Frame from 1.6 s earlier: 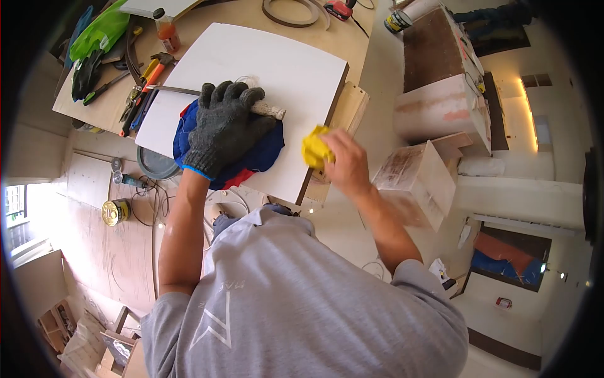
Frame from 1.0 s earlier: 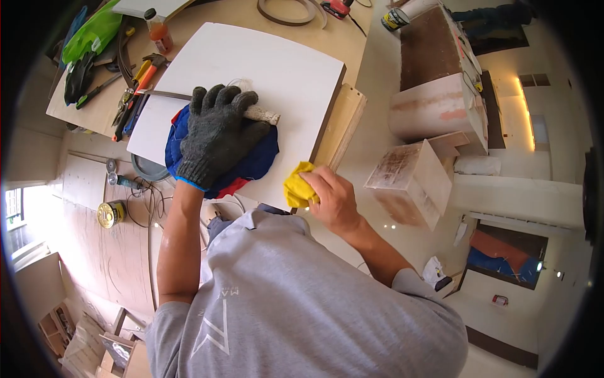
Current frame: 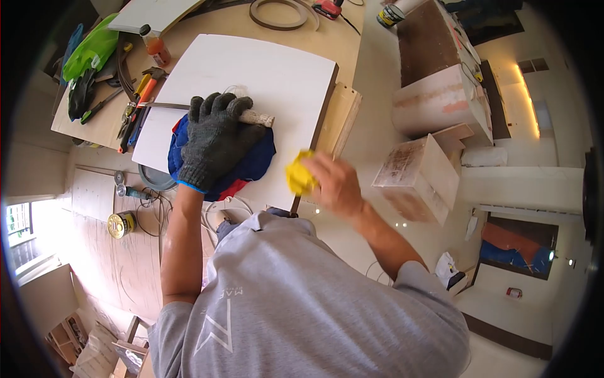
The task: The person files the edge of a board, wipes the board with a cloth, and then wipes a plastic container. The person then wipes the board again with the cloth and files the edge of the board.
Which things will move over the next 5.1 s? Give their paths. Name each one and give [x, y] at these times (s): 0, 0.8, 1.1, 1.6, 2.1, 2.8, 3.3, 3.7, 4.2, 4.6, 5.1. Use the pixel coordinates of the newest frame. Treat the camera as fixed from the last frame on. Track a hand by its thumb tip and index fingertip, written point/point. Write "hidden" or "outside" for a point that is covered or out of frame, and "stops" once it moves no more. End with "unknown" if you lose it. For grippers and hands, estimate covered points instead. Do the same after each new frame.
yellow cloth: [300, 174] [310, 130] [311, 130] [304, 159] [303, 156] [326, 70] [291, 194] [297, 195] [305, 163] [292, 192] [306, 163]
right hand: [313, 178]/[303, 165] [315, 142]/[309, 129] [319, 144]/[309, 137] [318, 168]/[303, 161] [315, 160]/[304, 156] [331, 61]/[329, 55] [299, 200]/[288, 193] [307, 200]/[292, 192] [313, 173]/[300, 164] [302, 201]/[294, 195] [314, 168]/[302, 157]

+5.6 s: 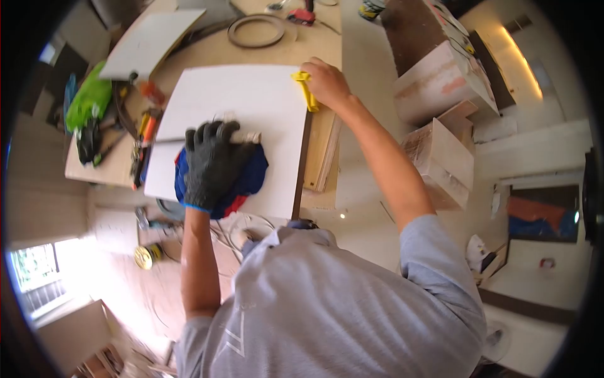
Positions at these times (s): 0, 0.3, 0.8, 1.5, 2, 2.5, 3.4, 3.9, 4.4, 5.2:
yellow cloth: [305, 89] [287, 189] [273, 77] [263, 103] stops
blue, red and black cloth pad: [241, 181] [241, 181] [241, 181] [241, 181] [241, 181] [241, 181] [122, 344] [303, 233] [244, 230] [313, 260]
metal file with white handle: [203, 139] [203, 139] [203, 139] [195, 133] [350, 89] [384, 131] [363, 107] [425, 175] [436, 249] [364, 260]
left hand: [250, 147]/[237, 127] [247, 147]/[235, 127] [249, 150]/[239, 126] [208, 175]/[185, 156] [199, 154]/[179, 138] [141, 239]/[144, 234] [107, 340]/[113, 344] [303, 244]/[298, 244] [246, 223]/[244, 233] [297, 243]/[295, 244]
right hand: [308, 77]/[302, 76] [288, 189]/[289, 188] [275, 71]/[274, 58] [229, 139]/[226, 120] [333, 154]/[332, 141] [358, 177]/[358, 170] [343, 136]/[341, 135] [405, 190]/[402, 188] [418, 263]/[415, 262] [361, 261]/[356, 263]

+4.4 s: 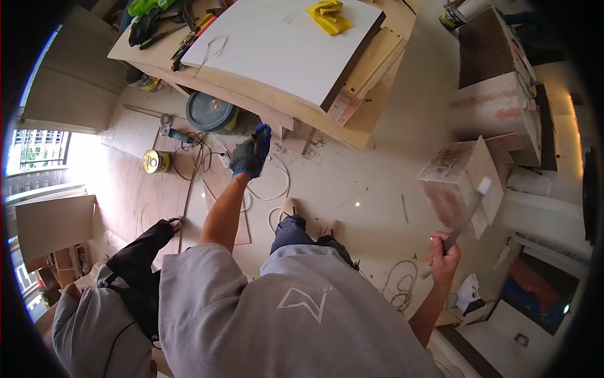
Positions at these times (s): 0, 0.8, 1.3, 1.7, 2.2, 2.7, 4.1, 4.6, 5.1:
yellow cloth: [328, 17] [328, 17] [328, 17] [328, 17] [328, 17] [328, 17] [323, 13] [343, 6] [341, 5]
blue, red and black cloth pad: [262, 140] [317, 203] [355, 220] [273, 170] [335, 194] [329, 200] outside outside [123, 26]
metal file with white handle: [459, 228] [374, 225] [385, 244] [390, 255] [371, 206] [397, 230] [319, 1] outside outside
left hand: [267, 135]/[260, 148] [310, 180]/[307, 181] [332, 223]/[328, 220] [282, 158]/[276, 160] [309, 216]/[301, 195] [335, 221]/[341, 203] outside outside [121, 23]/[129, 11]
right hand: [435, 239]/[431, 237] [369, 224]/[363, 225] [382, 242]/[378, 242] [386, 253]/[381, 253] [357, 212]/[355, 204] [391, 225]/[388, 224] [328, 10]/[330, 7] [349, 4]/[353, 2] [347, 6]/[353, 4]

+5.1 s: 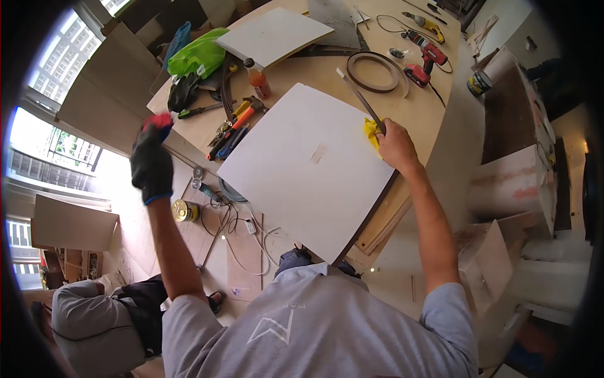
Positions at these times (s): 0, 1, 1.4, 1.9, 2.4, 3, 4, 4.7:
yellow cloth: [372, 133] [376, 135] [373, 135] [376, 135] [351, 153] stops
blue, red and black cloth pad: [159, 126] [294, 96] [129, 219] [322, 204] [302, 143] [296, 160] stops
metal file with white handle: [371, 112] [376, 108] [375, 109] [380, 119] [361, 132] [373, 261] [353, 272] [355, 272]
left hand: [156, 136]/[163, 119] [288, 109]/[300, 98] [129, 217]/[128, 209] [313, 228]/[334, 221] [302, 164]/[308, 140] [333, 170]/[325, 144] [303, 229]/[331, 221] [290, 222]/[319, 218]
right hand: [378, 136]/[384, 131] [379, 133]/[384, 128] [378, 133]/[384, 128] [378, 133]/[383, 127] [367, 152]/[371, 137] [380, 283]/[378, 258] [374, 293]/[355, 274] [373, 290]/[355, 271]

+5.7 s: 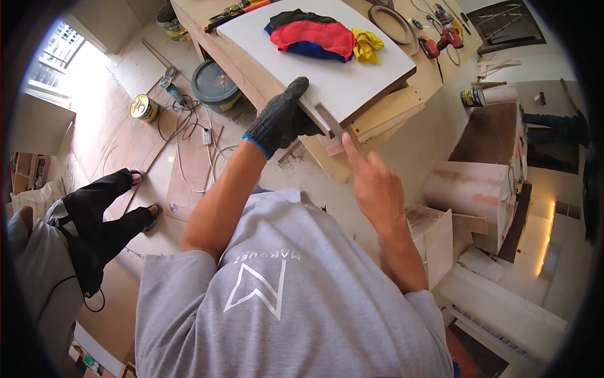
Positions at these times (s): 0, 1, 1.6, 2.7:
metal file with white handle: [345, 139] [343, 142] [349, 131] [351, 154]
right hand: [363, 177]/[348, 143] [361, 177]/[346, 144] [365, 163]/[349, 131] [369, 173]/[358, 139]

